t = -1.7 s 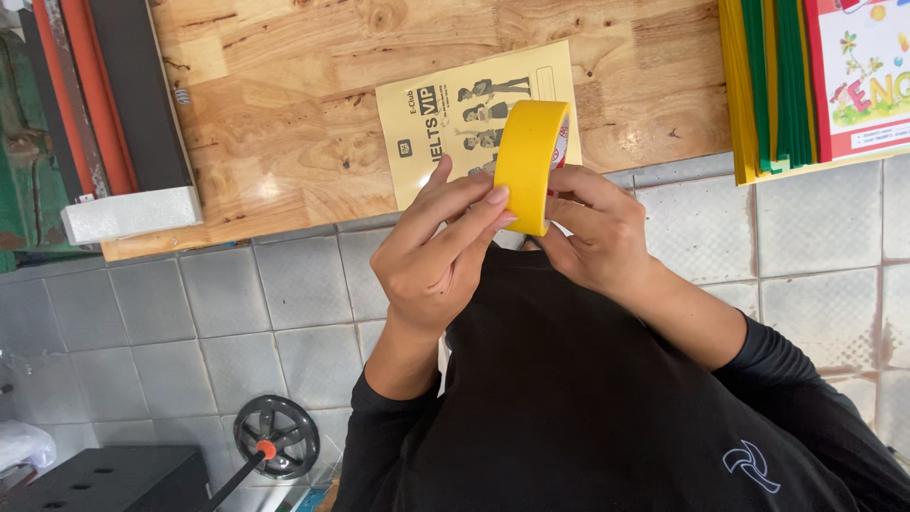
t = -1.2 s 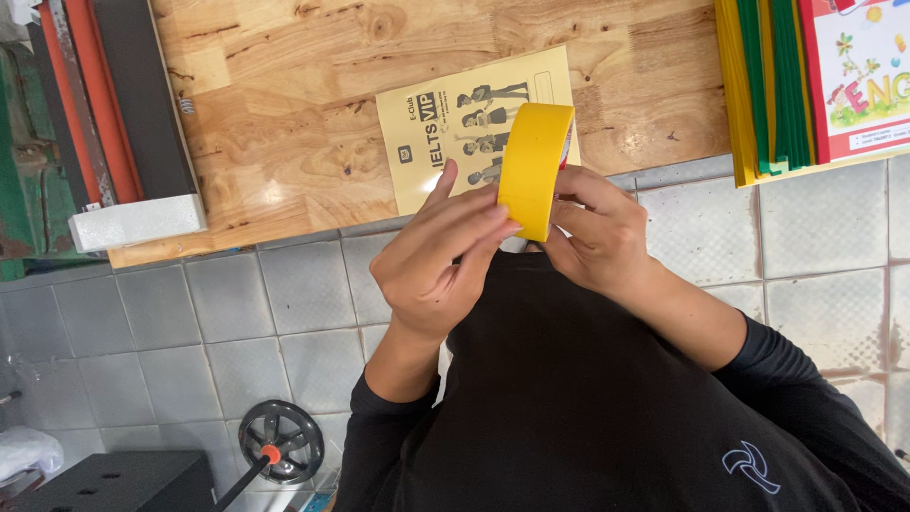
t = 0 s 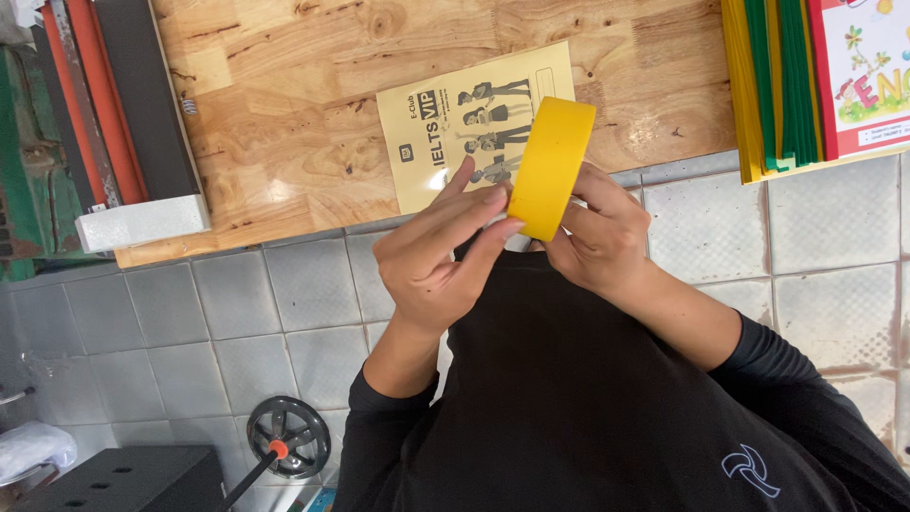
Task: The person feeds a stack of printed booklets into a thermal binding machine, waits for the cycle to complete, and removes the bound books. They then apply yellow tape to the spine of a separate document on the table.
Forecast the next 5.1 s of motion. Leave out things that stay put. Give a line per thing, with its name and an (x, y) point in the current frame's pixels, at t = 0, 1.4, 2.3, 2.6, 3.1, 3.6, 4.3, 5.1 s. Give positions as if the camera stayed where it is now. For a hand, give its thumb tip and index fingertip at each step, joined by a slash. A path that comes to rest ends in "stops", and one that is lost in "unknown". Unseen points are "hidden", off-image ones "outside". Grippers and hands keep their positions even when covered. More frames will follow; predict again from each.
yellow tape roll: (552, 168) (512, 156) (522, 153) (528, 153) (537, 159) (518, 169) (539, 239) (606, 158)
left hand: (513, 217)/(501, 189) (460, 164)/(462, 144) (477, 147)/(471, 136) (487, 149)/(488, 129) (494, 136)/(492, 130) (467, 163)/(461, 143) (480, 216)/(479, 211) (313, 204)/(307, 205)
right hand: (531, 204)/(530, 190) (513, 212)/(512, 188) (510, 210)/(527, 188) (517, 210)/(531, 190) (524, 215)/(544, 188) (513, 225)/(527, 195) (567, 284)/(561, 247) (587, 199)/(594, 175)

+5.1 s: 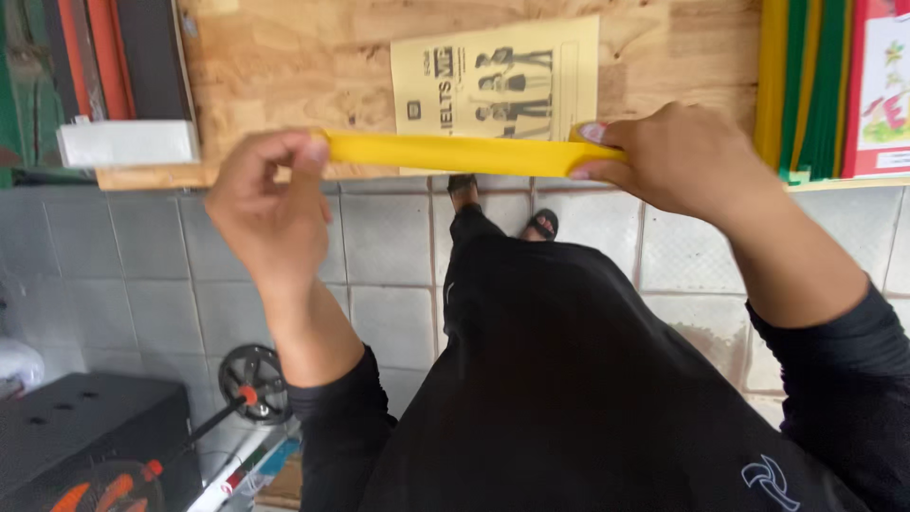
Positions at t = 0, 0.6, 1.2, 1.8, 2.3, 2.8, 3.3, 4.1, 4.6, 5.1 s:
yellow tape roll: (614, 154) (660, 213) (693, 221) (690, 255) (738, 231) (733, 207) (742, 202) (735, 196) stops
left hand: (305, 155)/(298, 156) (321, 193)/(322, 192) (377, 210)/(379, 208) (351, 200)/(351, 195) (390, 210)/(393, 211) (400, 208)/(397, 204) (411, 204)/(410, 205) stops
right hand: (588, 192)/(599, 169) (657, 234)/(676, 223) (712, 259)/(721, 241) (712, 264)/(707, 248) (719, 246)/(754, 235) (715, 224)/(746, 204) (722, 219)/(750, 204) (710, 213)/(746, 197) stops

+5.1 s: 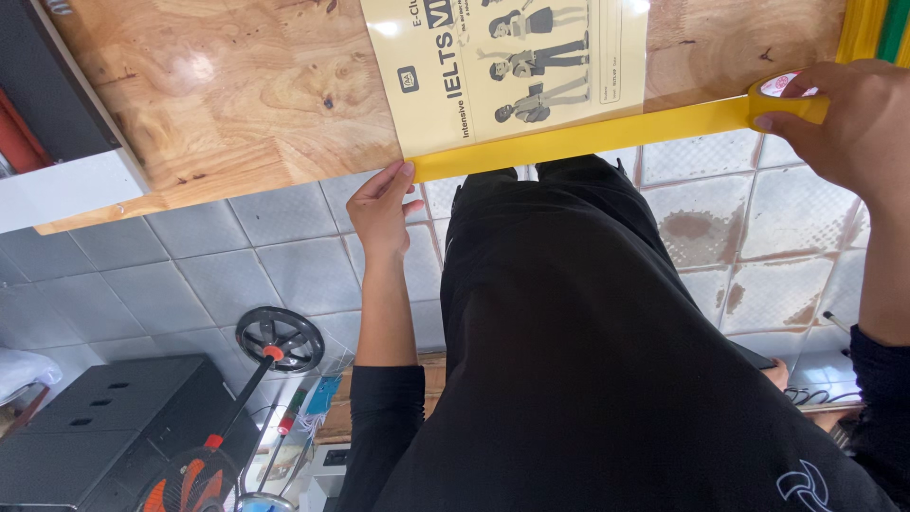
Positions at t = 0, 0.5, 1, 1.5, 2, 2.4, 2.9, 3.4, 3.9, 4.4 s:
yellow tape roll: (791, 104) (789, 102) (785, 106) (772, 109) (803, 95) (812, 86) (806, 73) (792, 89) (652, 167) (642, 151)
pale yellow IELTS VIP booklet: (509, 53) (509, 53) (509, 53) (509, 53) (509, 53) (509, 53) (509, 53) (499, 60) (465, 50) (462, 33)
left hand: (407, 167)/(404, 161) (407, 165)/(406, 162) (407, 166)/(406, 163) (407, 168)/(407, 163) (394, 175)/(387, 175) (637, 164)/(667, 102) (371, 212)/(315, 158) (599, 104)/(537, 11) (525, 133)/(501, 18) (525, 118)/outside
right hand: (760, 124)/(803, 98) (759, 118)/(801, 94) (749, 118)/(792, 101) (745, 123)/(778, 97) (725, 128)/(757, 116) (728, 108)/(729, 105) (724, 104)/(723, 99) (711, 120)/(753, 96) (645, 177)/(639, 165) (626, 151)/(624, 152)

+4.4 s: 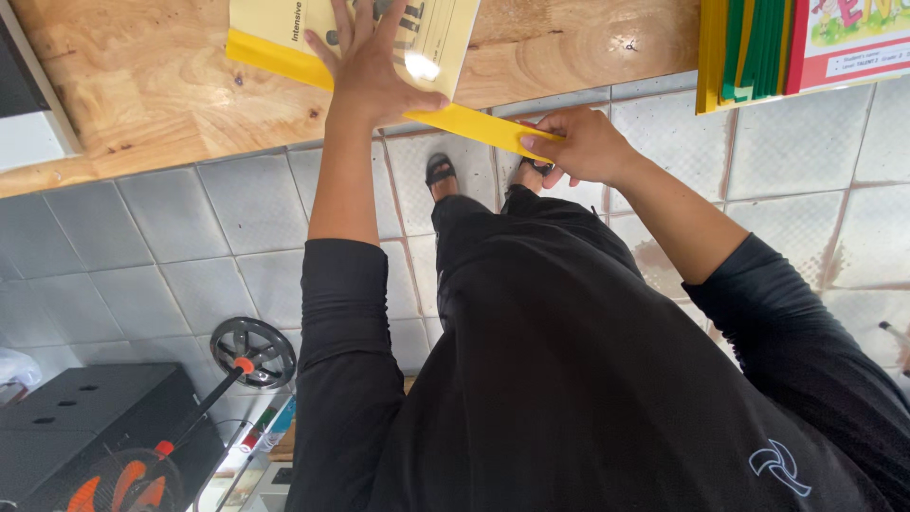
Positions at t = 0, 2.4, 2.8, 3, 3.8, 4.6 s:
yellow tape roll: (543, 142) (587, 48) (608, 18) stops
pale yellow IELTS VIP booklet: (358, 21) (360, 20) (289, 49) (289, 62) (326, 39) (335, 51)
left hand: (438, 111)/outside (405, 135)/(425, 103) (188, 23)/outside (111, 54)/(87, 27) (350, 144)/(334, 99) (342, 117)/(342, 114)
right hand: (527, 141)/(534, 146) (576, 63)/(615, 45) (474, 161)/(477, 140) (431, 140)/(420, 102) (447, 135)/(426, 85) (453, 109)/(447, 92)

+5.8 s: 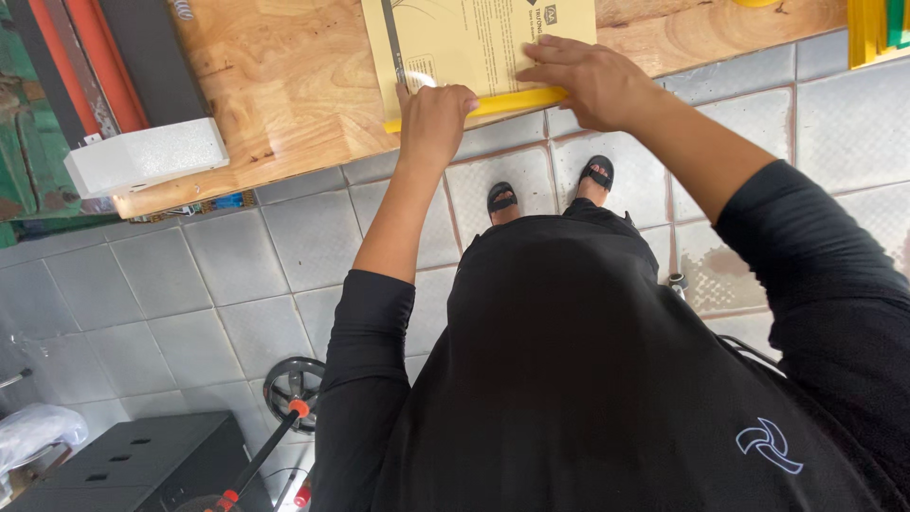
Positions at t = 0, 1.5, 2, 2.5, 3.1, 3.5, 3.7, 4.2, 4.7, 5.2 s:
pale yellow IELTS VIP booklet: (483, 36) (487, 31) (489, 25) (488, 20) (484, 25) (486, 19) (487, 18) (488, 24) (498, 21) (504, 10)
left hand: (474, 100)/(469, 107) (450, 99)/(431, 68) (480, 115)/(492, 35) (389, 99)/(379, 46) (488, 93)/(480, 93) (490, 90)/(481, 91) (487, 93)/(481, 42) (487, 96)/(483, 33) (473, 61)/(468, 25) (439, 101)/(434, 101)
right hand: (564, 100)/(522, 72) (519, 76)/(522, 77) (517, 76)/(517, 79) (509, 76)/(508, 53) (583, 76)/(577, 43) (584, 68)/(584, 62) (591, 45)/(588, 37) (562, 111)/(606, 37) (530, 76)/(527, 54) (487, 85)/(491, 80)

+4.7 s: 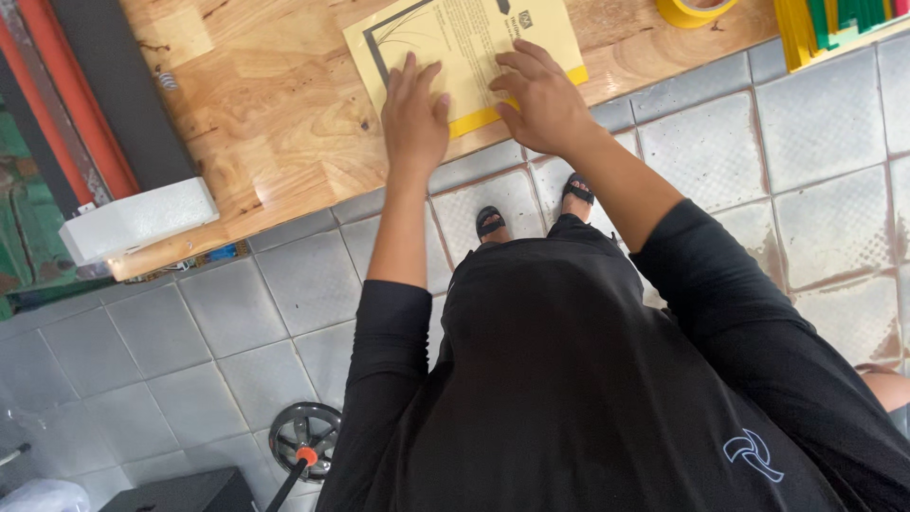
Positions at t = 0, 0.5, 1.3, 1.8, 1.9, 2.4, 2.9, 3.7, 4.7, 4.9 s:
pale yellow IELTS VIP booklet: (466, 64) (472, 53) (466, 49) (465, 44) (465, 44) (465, 44) (465, 44) (465, 44) (497, 105) (514, 24)
left hand: (448, 101)/(440, 69) (419, 140)/(414, 141) (439, 125)/(448, 87) (466, 174)/(440, 106) (438, 179)/(413, 115) (451, 172)/(431, 112) (441, 175)/(428, 122) (455, 159)/(414, 106) (473, 164)/(499, 148) (421, 70)/(424, 55)
right hand: (503, 110)/(497, 90) (464, 121)/(466, 116) (534, 116)/(525, 61) (547, 146)/(540, 62) (547, 148)/(539, 63) (546, 147)/(541, 62) (548, 149)/(541, 63) (546, 144)/(539, 61) (680, 98)/(676, 75) (802, 1)/outside

